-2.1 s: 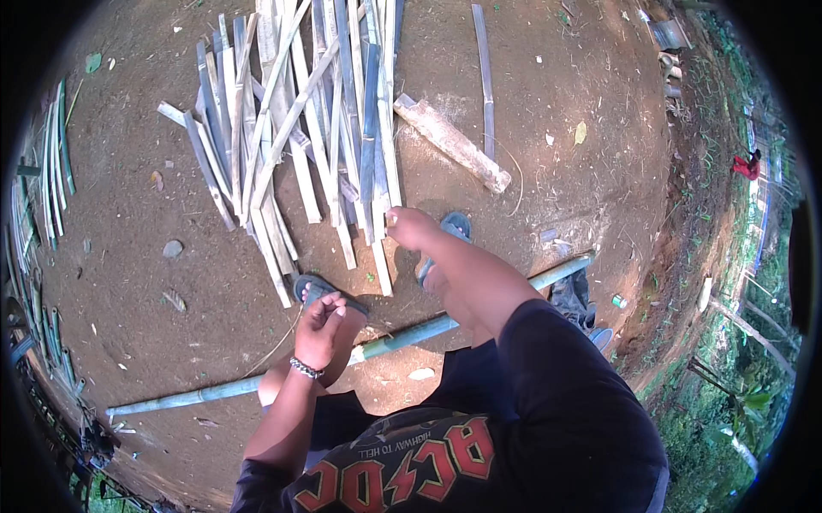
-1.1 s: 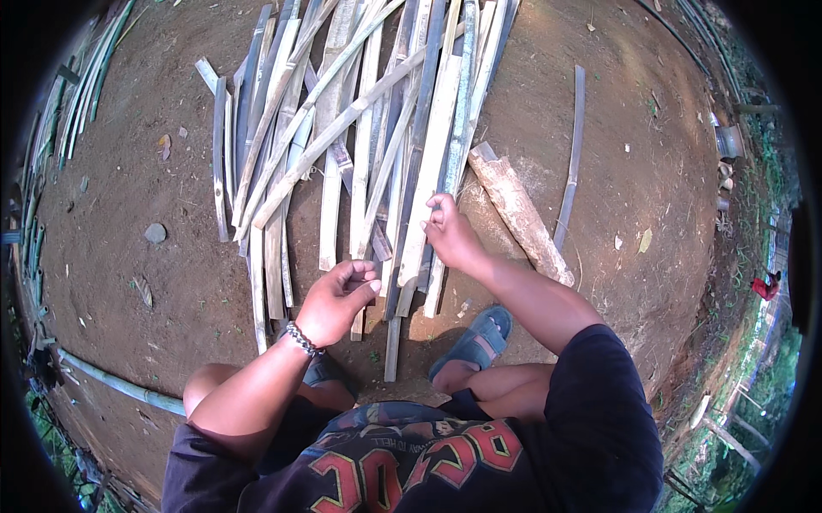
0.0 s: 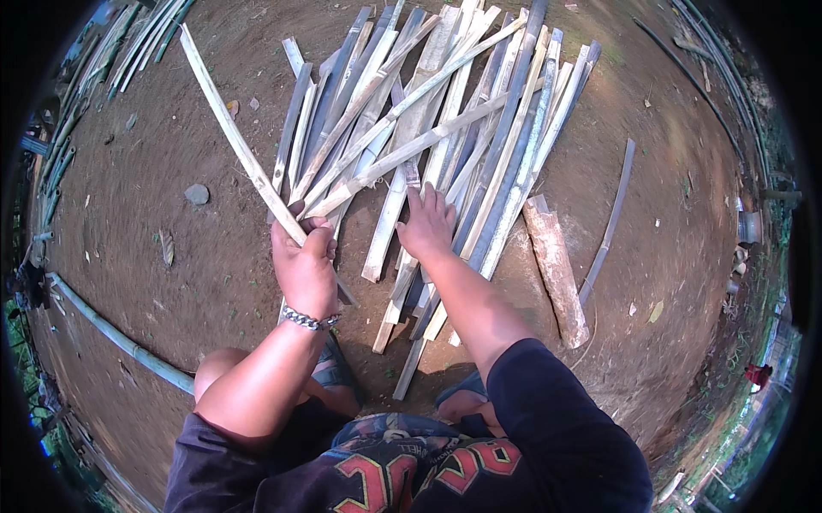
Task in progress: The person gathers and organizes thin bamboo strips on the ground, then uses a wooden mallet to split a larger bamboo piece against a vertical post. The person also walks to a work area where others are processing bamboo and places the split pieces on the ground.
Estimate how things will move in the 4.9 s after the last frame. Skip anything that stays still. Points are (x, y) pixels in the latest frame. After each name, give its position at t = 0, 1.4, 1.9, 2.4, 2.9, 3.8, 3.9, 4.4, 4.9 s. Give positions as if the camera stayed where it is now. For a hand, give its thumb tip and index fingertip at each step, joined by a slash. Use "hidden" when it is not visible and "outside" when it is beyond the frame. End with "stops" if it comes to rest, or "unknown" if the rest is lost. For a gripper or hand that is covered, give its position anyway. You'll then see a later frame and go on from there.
pale narrow bamboo strip: (257, 173) (193, 182) (212, 173) (206, 187) (211, 183) (234, 172) (242, 171) (287, 170) (326, 169)
long pale bamboo slat: (411, 147) (476, 195) hidden hidden hidden hidden hidden hidden hidden
dark blue bamboo strip: hidden (441, 131) (441, 131) (441, 131) (441, 131) (502, 136) (503, 154) (503, 154) (513, 143)
thin dark-backed bamboo strip: hidden hidden hidden hidden hidden (530, 129) (595, 169) (600, 150) (600, 150)
gray-brown bamboo strip: hidden hidden hidden hidden hidden hidden (549, 171) (578, 197) (583, 188)
left hand: (323, 225)/(301, 205) (279, 221)/(268, 200) (298, 223)/(283, 198) (289, 217)/(277, 196) (292, 222)/(279, 201) (315, 218)/(298, 197) (320, 220)/(304, 198) (350, 240)/(334, 212) (373, 243)/(358, 216)
right hand: (406, 223)/(418, 187) (484, 194)/(485, 168) (388, 226)/(386, 201) (420, 242)/(414, 214) (426, 216)/(426, 186) (522, 216)/(526, 184) (543, 220)/(551, 189) (545, 226)/(566, 209) (486, 231)/(500, 199)

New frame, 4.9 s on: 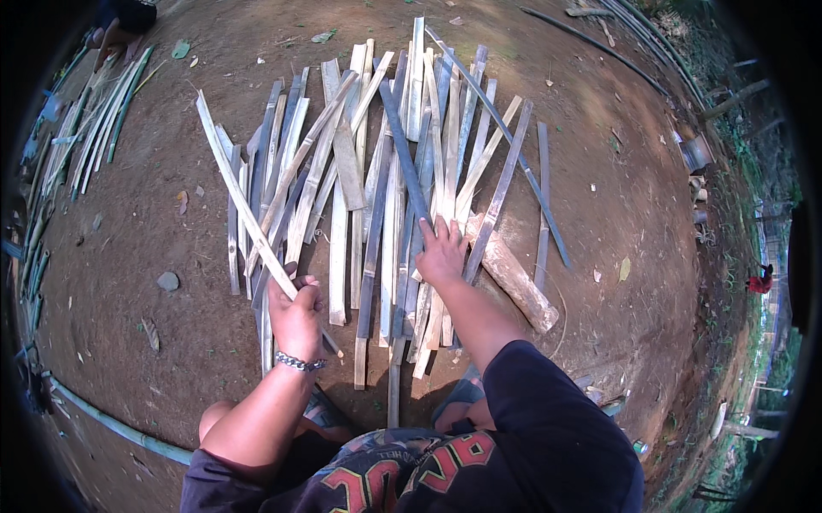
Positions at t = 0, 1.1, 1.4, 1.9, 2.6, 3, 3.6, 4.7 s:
pale narrow bamboo strip: (253, 231) (164, 271) (114, 317) (143, 281) hidden hidden hidden hidden
gray flat bamboo strip: (232, 218) (232, 218) (232, 218) (232, 218) (232, 218) (232, 218) (232, 226) (314, 183)
pale flat bamboo strip: hidden hidden hidden hidden (399, 238) (421, 262) (411, 281) (431, 249)
left hand: (312, 285)/(297, 267) (205, 272)/(194, 262) (127, 295)/(119, 289) (180, 296)/(171, 284) (269, 288)/(254, 278) (265, 289)/(255, 286) (244, 288)/(231, 287) (311, 279)/(315, 262)
right hand: (423, 253)/(427, 221) (465, 236)/(481, 209) (406, 266)/(416, 236) (382, 258)/(405, 231) (391, 295)/(392, 289) (428, 339)/(428, 328) (423, 359)/(423, 348) (428, 345)/(439, 327)

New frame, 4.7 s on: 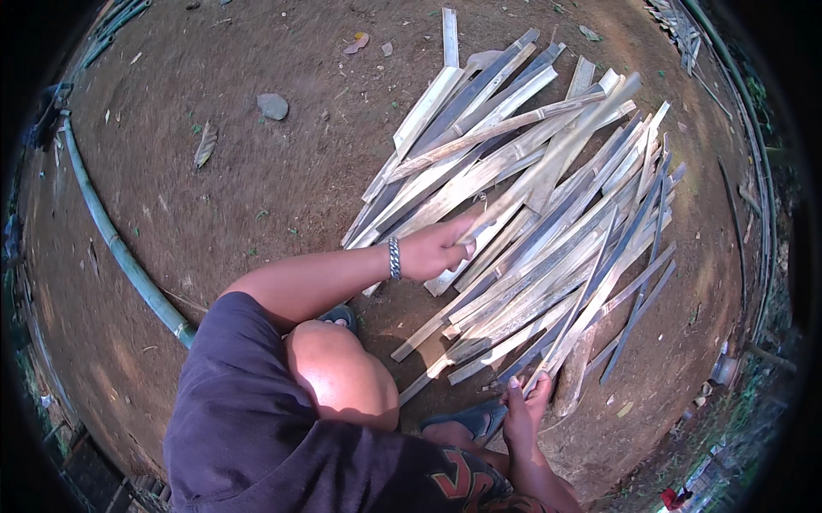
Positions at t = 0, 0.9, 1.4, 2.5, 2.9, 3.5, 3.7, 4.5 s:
gray flat bamboo strip: (546, 167) (587, 331) (570, 331) (551, 325) (554, 325) (542, 322) stops
pale flat bamboo strip: (577, 308) (576, 326) (557, 331) (532, 324) (535, 326) (525, 324) stops
long blue-gray bamboo strip: hidden hidden (441, 129) (438, 146) (421, 115) (398, 119) stops
short brownish bamboo strip: hidden hidden hidden (474, 131) (474, 131) (477, 132) (475, 118) (393, 63)
left hand: (471, 249)/(481, 232) (462, 222)/(471, 197) (400, 144)/(390, 123) (404, 206)/(394, 187) (378, 178)/(372, 167) (434, 172)/(424, 163) (421, 150)/(424, 152) (424, 208)/(414, 175)
right hand: (513, 381)/(526, 371) (533, 364)/(542, 359) (515, 379)/(524, 375) (501, 374)/(511, 369) (502, 377)/(511, 371) (495, 377)/(503, 370) stops

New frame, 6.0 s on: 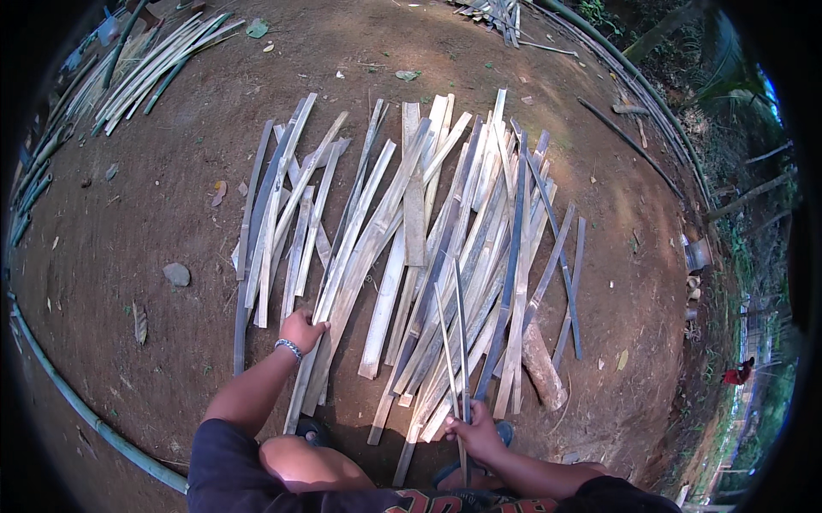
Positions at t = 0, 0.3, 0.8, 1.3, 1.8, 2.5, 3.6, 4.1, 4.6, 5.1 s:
gray flat bamboo strip: (462, 353) (460, 351) (466, 334) (622, 337) (654, 332) (650, 126) outside outside outside outside
pale flat bamboo strip: (448, 359) (446, 357) (448, 345) (613, 363) (639, 348) (629, 117) outside outside outside outside
left hand: (326, 328)/(309, 322) (330, 327)/(318, 323) (294, 356)/(276, 340) outside (90, 320)/(99, 330) (184, 49)/(169, 80) outside outside outside outside
right hand: (447, 419)/(457, 407) (446, 416)/(457, 405) (441, 400)/(457, 384) (639, 438)/(651, 404) (659, 453)/(663, 417) (669, 166)/(672, 171) outside outside outside (457, 3)/(453, 5)

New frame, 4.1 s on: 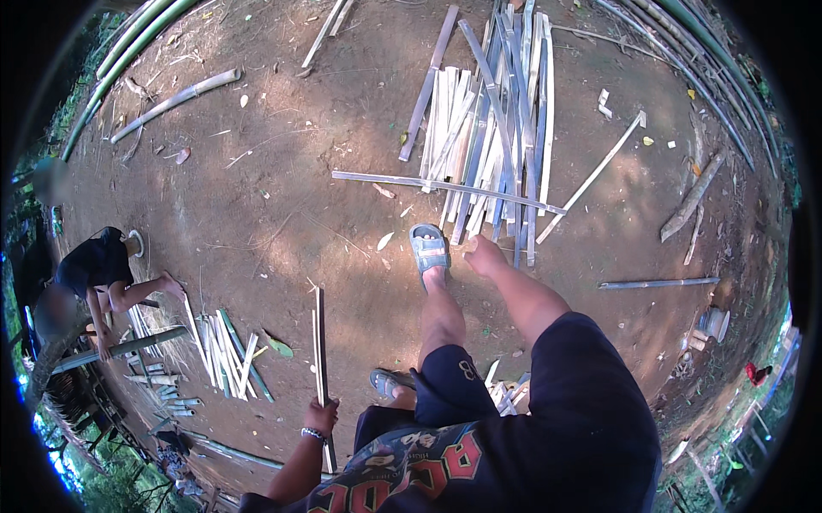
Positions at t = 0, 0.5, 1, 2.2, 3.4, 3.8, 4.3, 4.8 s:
gray flat bamboo strip: (322, 372) (348, 382) (375, 376) (363, 364) (352, 352) (352, 350) stops
pale flat bamboo strip: (317, 372) (340, 382) (370, 377) (357, 364) (346, 351) stops
bunch of short green and pale bamboo strips: (446, 122) (446, 122) (446, 122) (462, 126) (477, 170) (395, 146) stops
left hand: (338, 403)/(333, 408) (367, 412)/(362, 416) (394, 404)/(391, 410) (381, 391)/(380, 397) (370, 382)/(368, 387) (368, 380)/(365, 384) (372, 378)/(369, 382) (376, 378)/(375, 381)
right hand: (464, 254)/(474, 239) (429, 158)/(423, 154) (436, 144)/(430, 142) (453, 148)/(445, 144) (462, 164)/(476, 156) (414, 126)/(436, 113) (442, 136)/(458, 110) (472, 135)/(489, 124)

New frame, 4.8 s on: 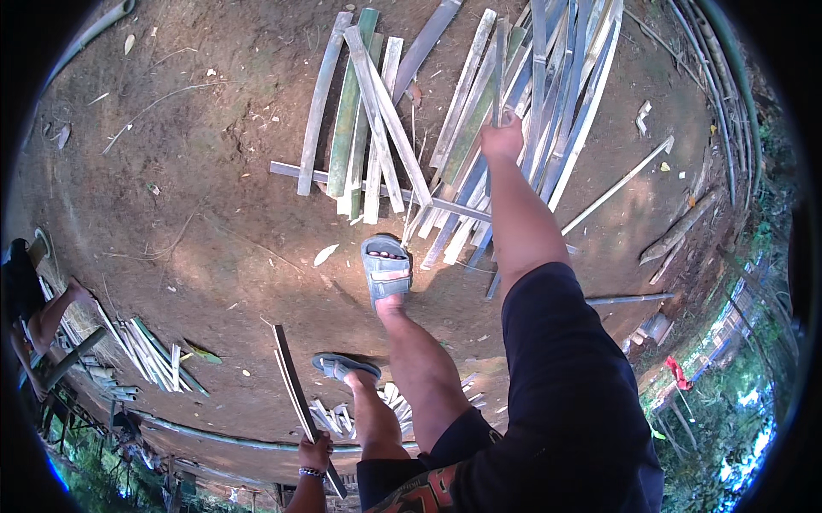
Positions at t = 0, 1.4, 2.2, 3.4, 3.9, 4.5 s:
gray flat bamboo strip: (298, 395) (276, 274) (289, 318) outside outside outside
pale flat bamboo strip: (292, 398) (256, 265) (281, 319) outside outside outside
short tan bamboo strip: (498, 83) (283, 257) (306, 312) (277, 506) outside outside
left hand: (326, 432)/(324, 434) (323, 308)/(322, 300) (333, 364)/(327, 344) outside/(322, 503) outside outside
right hand: (483, 126)/(511, 115) (332, 329)/(329, 297) (442, 266)/(448, 254) outside outside outside

